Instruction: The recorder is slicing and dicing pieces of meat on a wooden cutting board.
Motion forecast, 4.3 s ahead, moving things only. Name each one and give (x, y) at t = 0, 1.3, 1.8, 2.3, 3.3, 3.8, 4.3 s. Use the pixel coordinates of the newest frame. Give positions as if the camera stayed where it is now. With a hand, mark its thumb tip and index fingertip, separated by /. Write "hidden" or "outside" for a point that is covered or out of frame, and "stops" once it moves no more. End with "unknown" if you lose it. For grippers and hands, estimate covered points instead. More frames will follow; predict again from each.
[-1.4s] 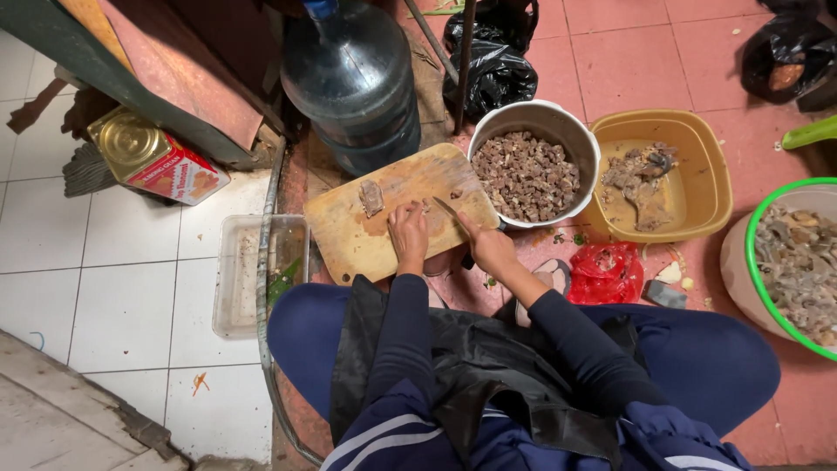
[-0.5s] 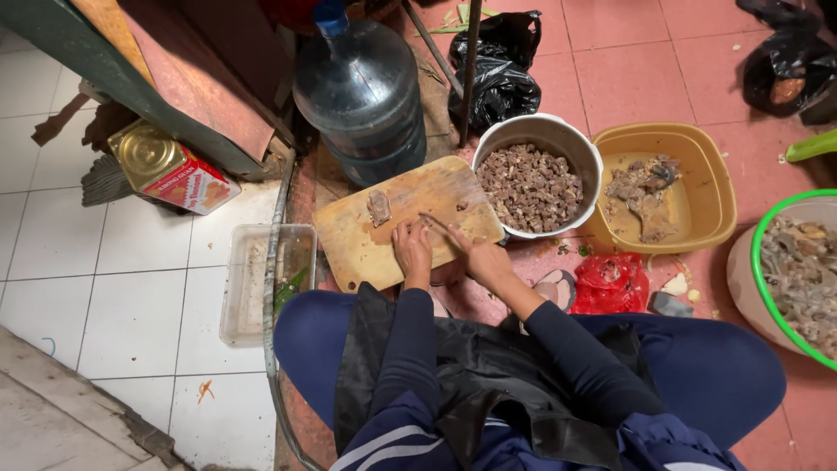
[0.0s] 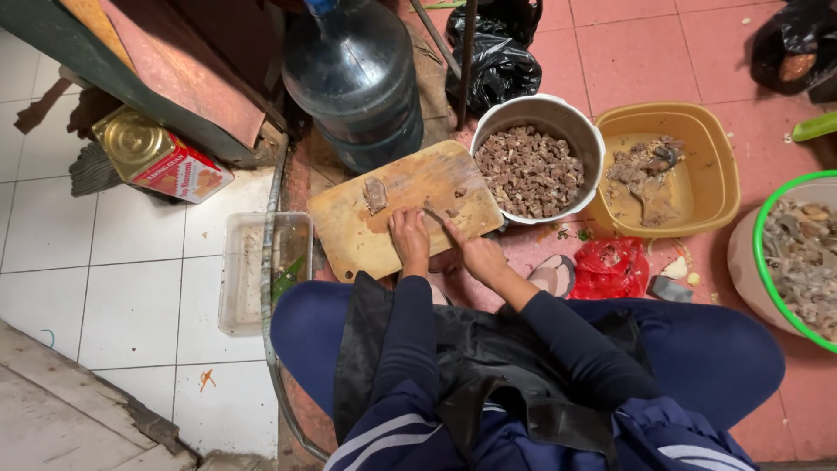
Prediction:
kitchen knife: (442, 221) (431, 227) (431, 224) (450, 237) (463, 204) (429, 219) (413, 205)
meat slab with white fat: (374, 195) (374, 195) (374, 195) (374, 195) (415, 203) (414, 209) (408, 208)
right hand: (463, 245)/(444, 219) (456, 245)/(436, 222) (440, 257)/(434, 222) (460, 251)/(450, 230) (475, 225)/(463, 195) (458, 243)/(434, 218) (438, 224)/(416, 201)

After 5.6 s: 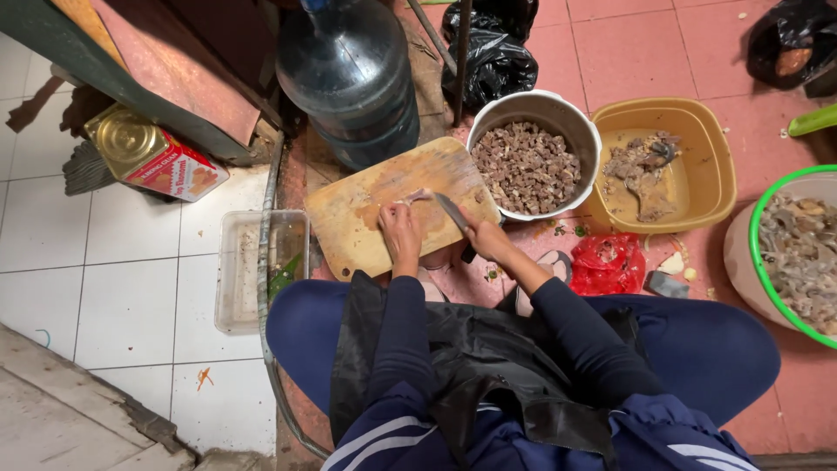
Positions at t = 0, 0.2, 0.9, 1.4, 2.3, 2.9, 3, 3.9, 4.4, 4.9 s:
kitchen knife: (456, 216) (470, 219) (457, 205) (461, 212) (458, 219) (457, 219) (453, 222) (434, 212) (443, 232) (450, 204)
meat slab with white fat: (409, 200) (409, 215) (387, 214) (395, 228) (395, 228) (395, 228) (395, 228) (395, 228) (402, 222) (417, 200)
left hand: (413, 218)/(409, 214) (405, 218)/(402, 212) (408, 197)/(400, 192) (437, 205)/(436, 197) (435, 206)/(437, 201) (434, 209)/(433, 205) (432, 210)/(432, 206) (429, 212)/(430, 209) (412, 222)/(404, 212) (429, 210)/(420, 199)
right hand: (464, 233)/(456, 210) (486, 229)/(475, 211) (470, 228)/(458, 203) (479, 232)/(463, 210) (481, 239)/(462, 215) (476, 242)/(459, 219) (476, 242)/(457, 219) (458, 233)/(439, 209) (460, 253)/(448, 228) (468, 229)/(453, 201)

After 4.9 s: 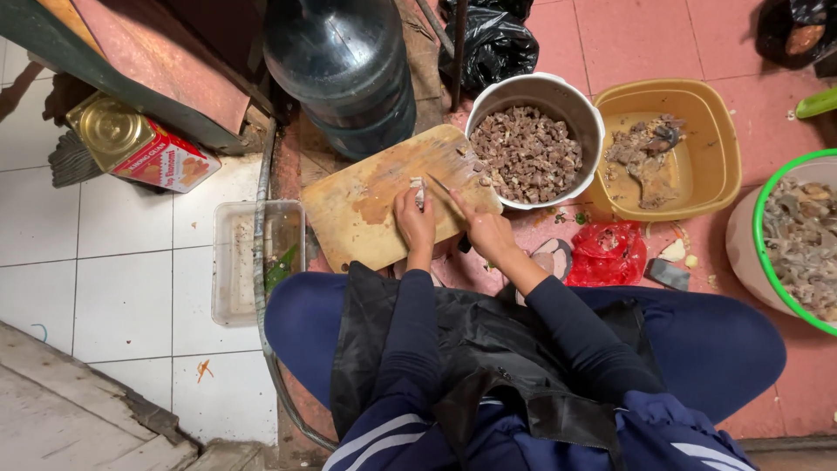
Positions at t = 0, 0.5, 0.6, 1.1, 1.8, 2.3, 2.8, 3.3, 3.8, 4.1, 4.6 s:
kitchen knife: (451, 195) (440, 212) (436, 208) (453, 215) (468, 193) (449, 182) (464, 191) (462, 197) (454, 193) (460, 198) (477, 209)
left hand: (429, 200)/(419, 189) (421, 198)/(420, 192) (422, 199)/(420, 193) (417, 200)/(408, 187) (450, 183)/(449, 178) (450, 185)/(447, 178) (452, 183)/(447, 180) (443, 185)/(439, 180) stops
right hand: (470, 220)/(454, 192) (462, 230)/(439, 204) (456, 226)/(434, 200) (466, 225)/(454, 202) (490, 219)/(470, 193) (472, 201)/(452, 176) (480, 213)/(464, 185) (482, 221)/(464, 196) (472, 215)/(454, 188) (477, 222)/(460, 194) (482, 225)/(476, 204)

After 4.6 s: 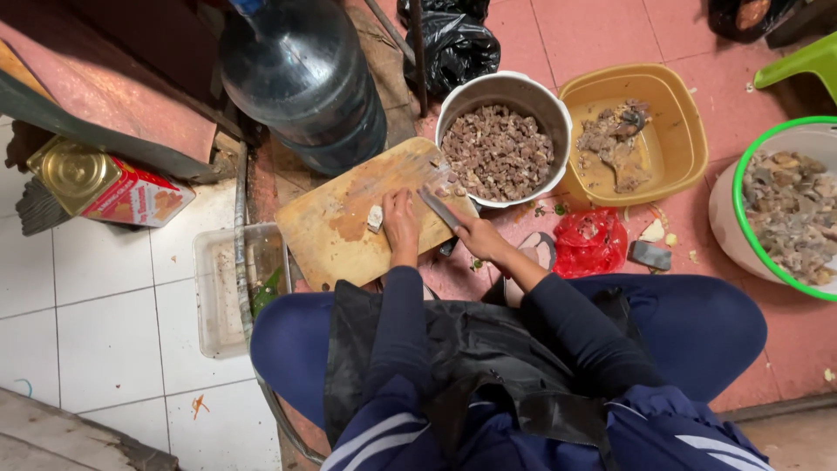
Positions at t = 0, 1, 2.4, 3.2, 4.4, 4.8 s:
kitchen knife: (445, 215) (415, 205) (400, 212) (414, 222) (398, 194) (436, 208)
meat slab with white fat: (374, 217) (384, 196) (384, 198) (384, 199) (391, 198) (397, 200)
left hand: (413, 199)/(407, 189) (390, 203)/(382, 201) (388, 201)/(379, 194) (387, 200)/(378, 194) (403, 202)/(397, 193) (401, 201)/(395, 193)
right hand: (451, 230)/(444, 209) (440, 223)/(414, 199) (419, 230)/(399, 204) (434, 241)/(420, 216) (426, 214)/(401, 190) (449, 226)/(437, 205)

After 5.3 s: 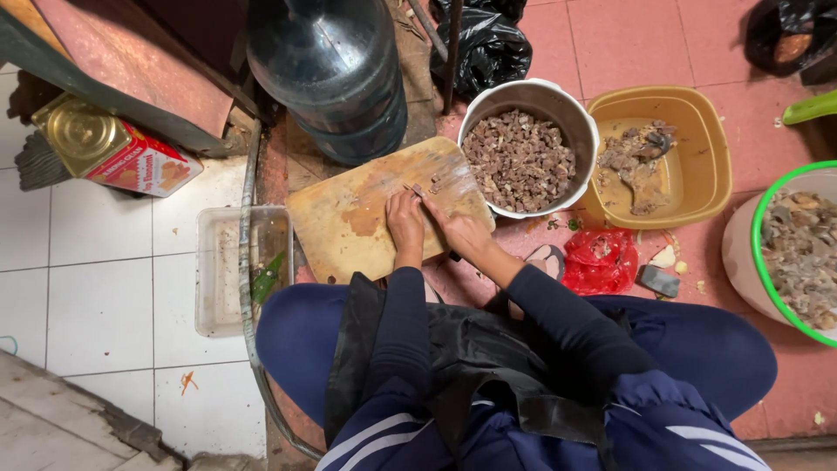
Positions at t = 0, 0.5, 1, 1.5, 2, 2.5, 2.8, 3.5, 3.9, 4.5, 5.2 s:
kitchen knife: (429, 205) (450, 210) (421, 202) (481, 163) (715, 39) (685, 139) (709, 180) (723, 184) (731, 178) (679, 158) (441, 177)
grey-brown meat chunk: hidden hidden hidden hidden hidden hidden hidden hidden hidden (598, 138) (419, 183)
left hand: (420, 199)/(417, 194) (419, 199)/(416, 197) (418, 199)/(418, 198) (425, 186)/(413, 174) (447, 152)/(433, 131) (561, 170)/(556, 140) (617, 164)/(634, 137) (604, 151)/(602, 140) (573, 186)/(575, 179) (594, 132)/(592, 123) (420, 186)/(417, 177)
right hand: (449, 221)/(428, 195) (464, 231)/(452, 204) (444, 222)/(422, 196) (500, 184)/(481, 154) outside (663, 164)/(679, 142) (699, 198)/(706, 181) (713, 204)/(721, 188) (721, 202)/(733, 184) (661, 179)/(662, 181) (460, 203)/(448, 187)

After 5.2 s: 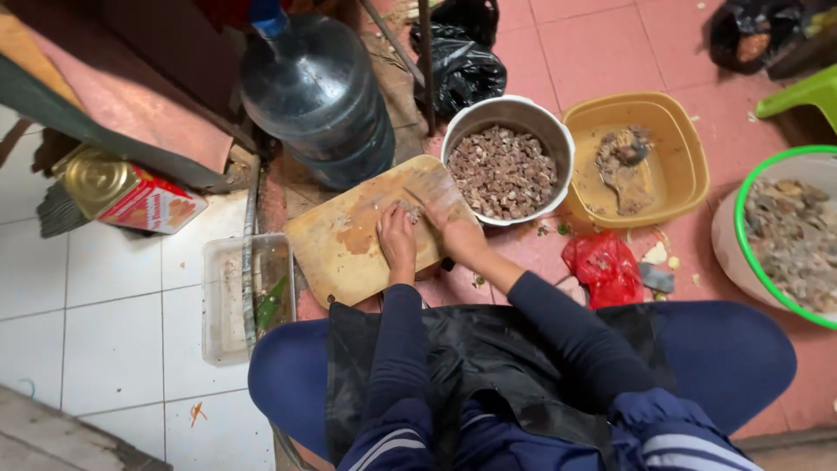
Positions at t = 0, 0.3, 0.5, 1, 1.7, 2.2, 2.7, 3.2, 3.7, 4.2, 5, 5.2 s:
kitchen knife: (426, 208) (420, 221) (411, 211) (404, 217) (439, 224) (417, 221) (422, 232) (419, 225) (417, 230) (434, 231) (432, 236) (430, 224)
grey-brown meat chunk: (408, 213) (411, 218) (406, 214) (397, 219) (411, 217) (410, 214) (408, 225) (409, 220) (404, 215) (397, 224) (412, 228) (406, 233)
left hand: (409, 217)/(406, 208) (411, 217)/(407, 211) (411, 217)/(407, 213) (408, 219)/(407, 214) (411, 219)/(406, 208) (411, 219)/(410, 217) (406, 227)/(404, 218) (403, 224)/(404, 220) (404, 223)/(403, 220) (406, 225)/(393, 214) (412, 231)/(405, 226) (411, 233)/(405, 227)
right hand: (446, 232)/(435, 217) (442, 241)/(422, 215) (432, 230)/(414, 206) (424, 235)/(409, 214) (456, 246)/(441, 220) (441, 244)/(422, 219) (444, 248)/(426, 225) (446, 249)/(423, 224) (439, 247)/(418, 225) (443, 245)/(432, 223) (453, 253)/(433, 231) (449, 242)/(432, 219)

